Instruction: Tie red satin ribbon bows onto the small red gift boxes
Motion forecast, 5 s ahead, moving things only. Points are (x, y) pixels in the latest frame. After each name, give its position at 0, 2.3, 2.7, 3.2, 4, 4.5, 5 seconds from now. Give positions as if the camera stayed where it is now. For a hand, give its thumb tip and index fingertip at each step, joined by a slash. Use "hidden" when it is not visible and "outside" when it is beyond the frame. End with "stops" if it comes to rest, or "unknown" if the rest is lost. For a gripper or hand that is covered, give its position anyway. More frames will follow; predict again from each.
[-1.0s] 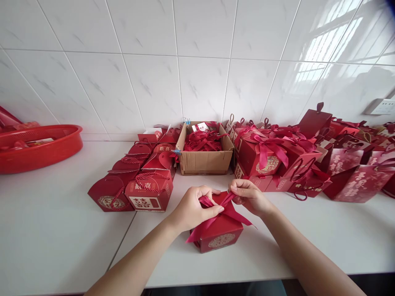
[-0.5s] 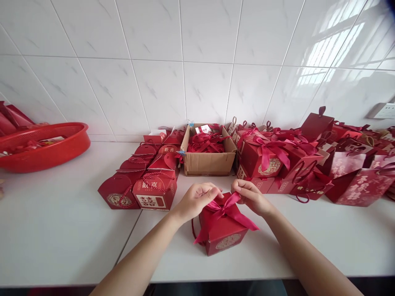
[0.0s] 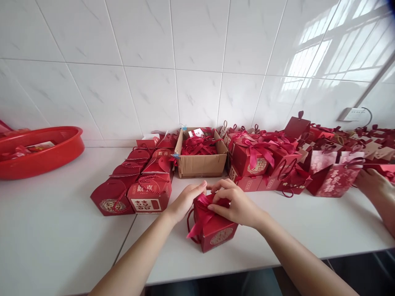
red gift box with round gold emblem and satin bow: (215, 224) (221, 221) (228, 226) (273, 192) (312, 163) (300, 159) (306, 160)
left hand: (207, 181)/(201, 201) (207, 178)/(216, 190) (208, 186)/(224, 195) (216, 191)/(225, 192) (216, 191)/(225, 192) (215, 190)/(225, 193) (213, 188)/(223, 191)
right hand: (211, 207)/(214, 210) (316, 176)/(323, 175) (223, 253)/(250, 221) unknown

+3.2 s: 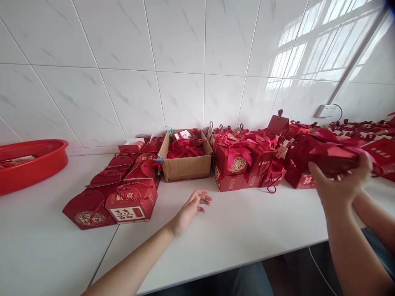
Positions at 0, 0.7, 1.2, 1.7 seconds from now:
red gift box with round gold emblem and satin bow: (253, 190) (289, 159) (279, 156) (282, 157)

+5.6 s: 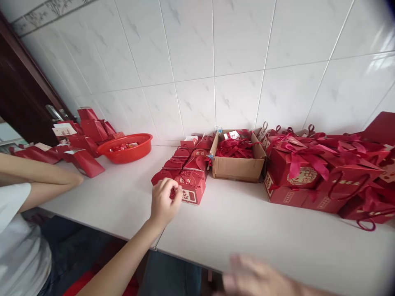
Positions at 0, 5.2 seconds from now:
red gift box with white label and cord handles: (189, 187) (211, 173)
left hand: (178, 188)/(178, 192) (199, 131)/(200, 131)

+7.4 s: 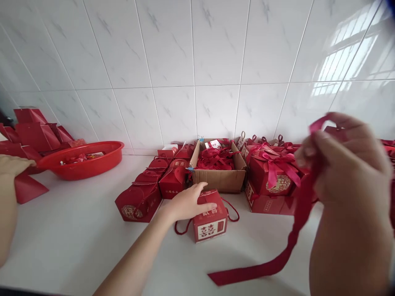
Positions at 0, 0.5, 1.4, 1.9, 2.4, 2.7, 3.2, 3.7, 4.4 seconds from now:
red gift box with white label and cord handles: (209, 217) (212, 221) (215, 224) (216, 226) (216, 228) (215, 222) (218, 221) stops
long red satin ribbon: (297, 226) (267, 267) (262, 262) (264, 262) (266, 250) (246, 234) (246, 213) (245, 198) (246, 221)
left hand: (216, 205)/(208, 182) (215, 192)/(216, 194) (221, 204)/(228, 204) (223, 203)/(229, 208) (219, 198)/(221, 206) (200, 181)/(202, 186) (210, 194)/(205, 204) (211, 196)/(200, 203) (206, 185)/(197, 196)
right hand: (303, 138)/(311, 121) (229, 195)/(224, 187) (232, 206)/(223, 193) (232, 205)/(223, 194) (230, 198)/(224, 197) (226, 186)/(235, 200) (237, 159)/(236, 170) (302, 134)/(283, 145) (212, 188)/(222, 197)

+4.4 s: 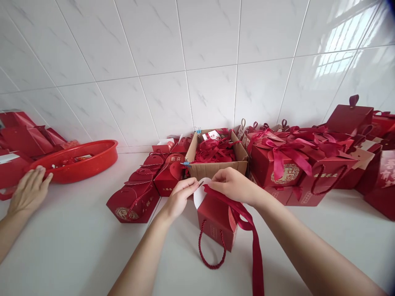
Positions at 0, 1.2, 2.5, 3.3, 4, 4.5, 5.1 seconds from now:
red gift box with white label and cord handles: (217, 219) (218, 220) (210, 211) stops
long red satin ribbon: (248, 220) (247, 220) (206, 191) (211, 192) (210, 191) (209, 191) (206, 188)
left hand: (202, 182)/(192, 194) (203, 183)/(197, 189) (122, 129)/(140, 138) (184, 194)/(179, 195) (194, 175)/(188, 183) (194, 163)/(180, 172) (173, 142)/(169, 147)
right hand: (207, 185)/(220, 194) (205, 186)/(206, 195) (241, 201)/(237, 199) (251, 193)/(252, 196) (249, 177)/(245, 175) (246, 168)/(244, 172) (257, 144)/(253, 144)

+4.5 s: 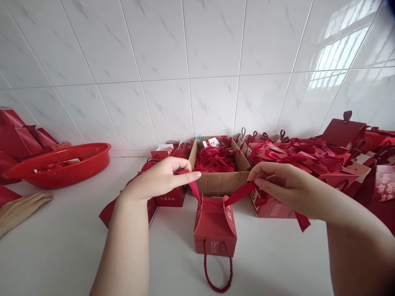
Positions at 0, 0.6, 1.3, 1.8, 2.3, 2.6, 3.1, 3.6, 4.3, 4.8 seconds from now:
red gift box with white label and cord handles: (215, 228) (215, 228) (215, 228) (224, 230) (231, 245) (230, 238) (231, 234) (234, 236) stops
long red satin ribbon: (216, 205) (216, 204) (217, 206) (224, 204) (228, 212) (227, 210) (228, 207) (232, 190) (238, 166) (240, 159)
left hand: (200, 174)/(184, 184) (182, 153)/(176, 158) (194, 142)/(189, 139) (211, 137)/(208, 137) (205, 139)/(201, 136) (201, 138)/(197, 136) (206, 140)/(200, 140) (236, 141)/(234, 137) (246, 151)/(241, 149) (236, 154)/(243, 168)
right hand: (254, 181)/(251, 185) (268, 159)/(263, 159) (263, 145)/(262, 155) (270, 130)/(267, 140) (276, 128)/(274, 131) (279, 126)/(278, 128) (273, 130)/(270, 137) (256, 137)/(249, 142) (247, 145)/(238, 148) (252, 149)/(244, 150)

